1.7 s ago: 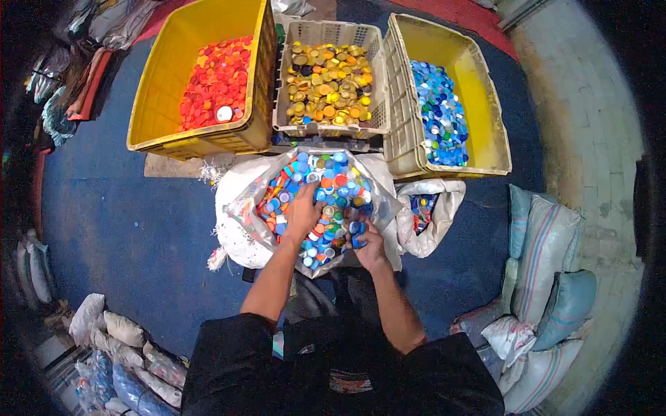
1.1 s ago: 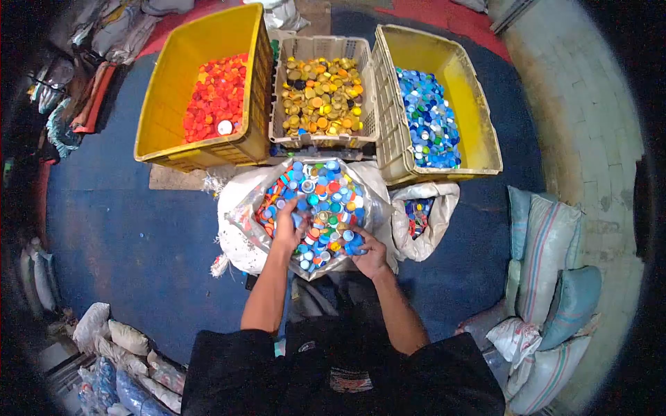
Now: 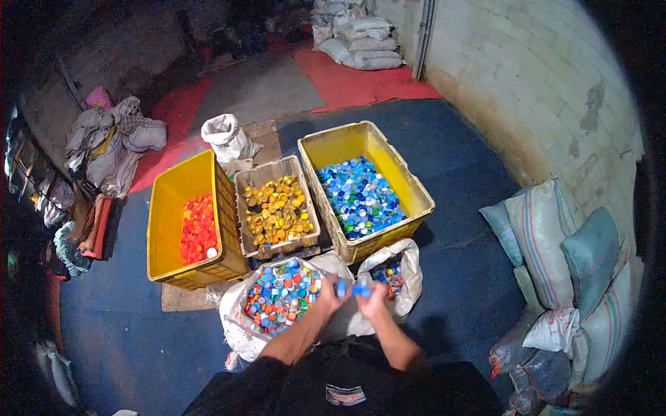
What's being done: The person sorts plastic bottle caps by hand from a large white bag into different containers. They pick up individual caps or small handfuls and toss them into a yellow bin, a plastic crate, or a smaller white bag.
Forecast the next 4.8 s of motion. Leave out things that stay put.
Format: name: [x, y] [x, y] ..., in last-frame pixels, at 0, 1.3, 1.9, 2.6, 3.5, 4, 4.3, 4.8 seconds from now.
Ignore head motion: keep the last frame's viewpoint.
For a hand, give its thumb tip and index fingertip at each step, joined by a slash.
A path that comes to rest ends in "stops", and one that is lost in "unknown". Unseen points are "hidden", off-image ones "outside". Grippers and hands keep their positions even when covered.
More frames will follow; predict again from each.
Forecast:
handful of teal and blue bottle caps: hidden hidden hidden hidden [322, 319] [331, 319] [324, 312] [314, 300]
handful of green bottle caps: hidden hidden hidden hidden hidden hidden [273, 306] [275, 346]
left hand: [337, 274]/[341, 278] [282, 350]/[290, 349] [268, 359]/[272, 358] [273, 353]/[278, 352] [274, 302]/[269, 301] [274, 297]/[269, 296] [271, 308]/[270, 305] [271, 333]/[272, 337]
right hand: [371, 284]/[367, 282] [291, 302]/[292, 292] [277, 296]/[278, 286] [281, 297]/[282, 291] [312, 309]/[316, 312] [322, 310]/[325, 311] [312, 307]/[318, 309] [300, 294]/[298, 284]

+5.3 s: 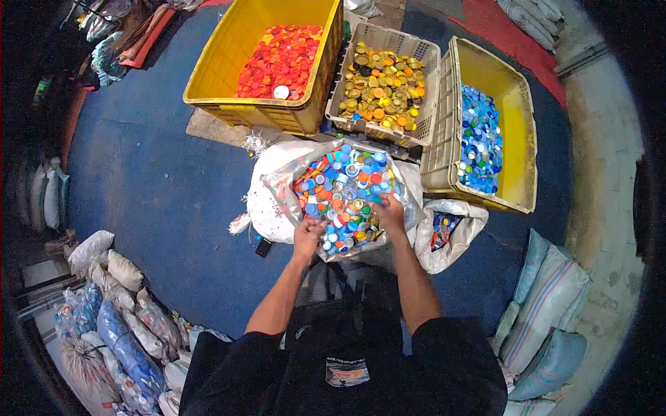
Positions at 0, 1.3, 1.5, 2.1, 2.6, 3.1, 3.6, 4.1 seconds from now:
handful of teal and blue bottle caps: [383, 202] [387, 241] [377, 233] [369, 219] [362, 208] [377, 240] [390, 238] [402, 252]
handful of green bottle caps: hidden [333, 196] [329, 229] [297, 249] hidden hidden hidden [364, 245]
left hand: [323, 223]/[321, 224] [334, 196]/[329, 191] [329, 218]/[331, 214] [300, 233]/[303, 230] [326, 202]/[317, 199] [348, 184]/[331, 169] [346, 178]/[347, 188] [364, 228]/[374, 232]
right hand: [372, 205]/[377, 196] [387, 234]/[383, 232] [372, 224]/[371, 224] [333, 188]/[346, 183] [361, 196]/[356, 198] [386, 242]/[375, 227] [398, 232]/[391, 224] [416, 248]/[406, 235]

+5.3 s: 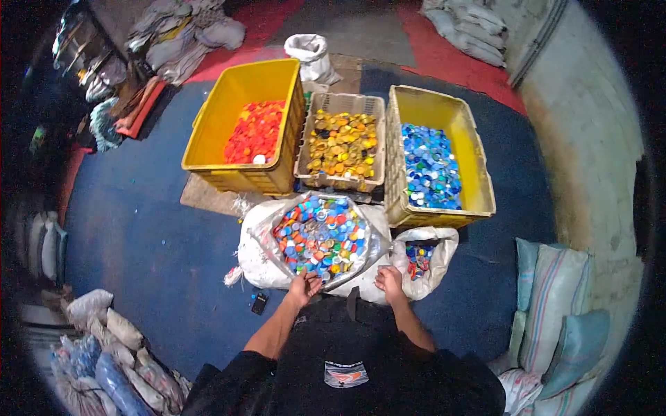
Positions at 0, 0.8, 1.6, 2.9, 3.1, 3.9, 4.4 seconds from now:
handful of red bottle caps: hidden hidden hidden [305, 256] [301, 273] hidden hidden
left hand: [304, 267]/[318, 273] [291, 285]/[297, 288] [296, 266]/[302, 267] [303, 249]/[306, 248] [298, 260]/[301, 266] [298, 260]/[301, 262] [298, 265]/[300, 266]
right hand: [381, 268]/[380, 268] [326, 223]/[335, 214] [333, 231]/[334, 229] [343, 244]/[344, 245] [342, 231]/[343, 223] [345, 223]/[344, 217] [349, 229]/[345, 221]

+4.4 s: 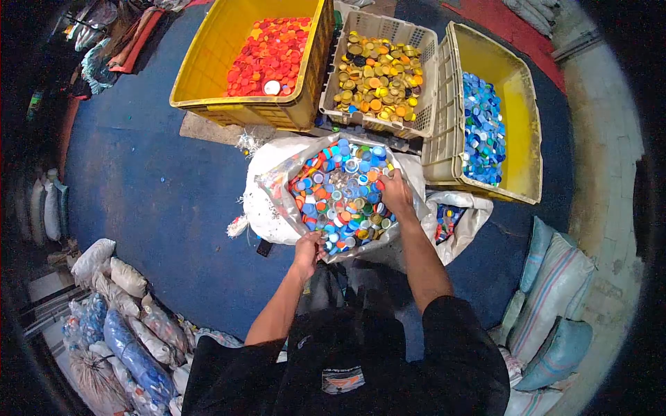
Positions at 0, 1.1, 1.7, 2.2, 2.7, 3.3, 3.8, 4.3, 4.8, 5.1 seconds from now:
handful of red and orange bottle caps: [381, 184] [415, 265] [413, 258] [384, 237] [343, 216] [346, 216] [359, 213] [373, 210] [397, 233] [388, 240]
handful of red bottle caps: hidden hidden hidden [317, 228] [302, 241] hidden hidden hidden hidden [326, 240]
left hand: [319, 233]/[322, 233] [388, 214]/[389, 209] [391, 215]/[389, 207] [313, 216]/[321, 215] [297, 225]/[307, 226] [318, 231]/[317, 231] [344, 231]/[333, 217] [345, 225]/[336, 216] [344, 219]/[338, 225] [323, 222]/[335, 237]
right hand: [386, 190]/[382, 178] [410, 251]/[406, 251] [411, 244]/[405, 247] [390, 225]/[379, 224] [350, 216]/[347, 210] [347, 213]/[351, 210] [370, 215]/[379, 206] [370, 213]/[377, 203] [396, 213]/[392, 219] [389, 223]/[380, 226]

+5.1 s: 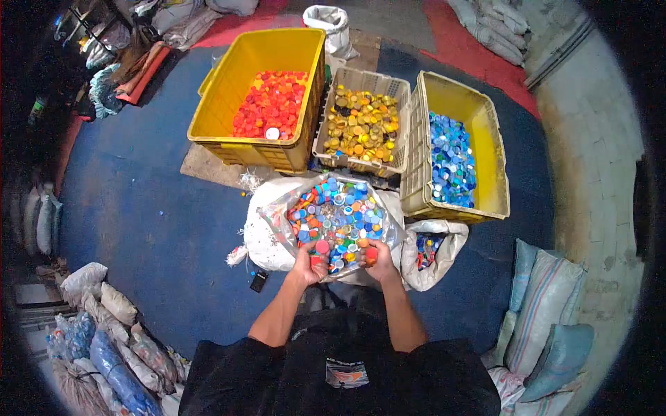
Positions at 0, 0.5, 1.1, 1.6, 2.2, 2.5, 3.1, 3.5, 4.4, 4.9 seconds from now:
handful of red and orange bottle caps: [370, 254] [351, 249] [306, 190] hidden hidden hidden hidden hidden hidden hidden
handful of red bottle caps: [319, 254] [309, 251] [273, 190] hidden hidden hidden hidden hidden hidden hidden
handful of orange bottle caps: hidden hidden hidden hidden hidden hidden [316, 231] [352, 247] [363, 257] [361, 256]
left hand: [316, 239]/[327, 250] [303, 245]/[314, 240] [256, 173]/[275, 172] [250, 199]/[271, 201] [296, 264]/[303, 265] [298, 270]/[304, 270] [295, 269]/[299, 270] [312, 238]/[306, 236] [323, 223]/[314, 214] [315, 215]/[317, 214]
right hand: [370, 239]/[363, 243] [360, 252]/[347, 235] [314, 190]/[305, 184] [327, 209]/[331, 202] [333, 246]/[334, 237] [315, 236]/[318, 227] [312, 234]/[317, 228] [356, 240]/[353, 239] [365, 245]/[363, 249] [363, 244]/[361, 249]

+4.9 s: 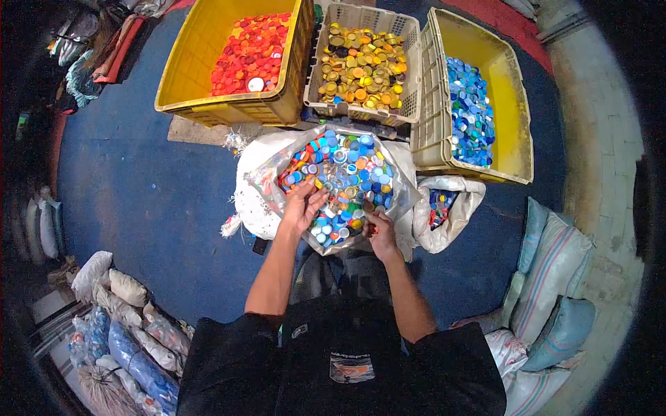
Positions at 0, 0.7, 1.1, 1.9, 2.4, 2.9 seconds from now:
handful of orange bottle caps: [369, 229] hidden hidden [372, 216] [362, 219] [353, 222]
handful of red bottle caps: hidden [293, 217] hidden hidden [333, 236] [309, 242]
left hand: [310, 182]/[313, 180] [288, 200]/[292, 207] [317, 237]/[315, 241] [339, 242]/[330, 238] [339, 236]/[329, 238] [311, 227]/[311, 225]
right hand: [371, 214]/[370, 219] [345, 209]/[351, 202] [338, 198]/[345, 195] [377, 207]/[371, 204] [363, 221]/[363, 217] [360, 228]/[359, 216]

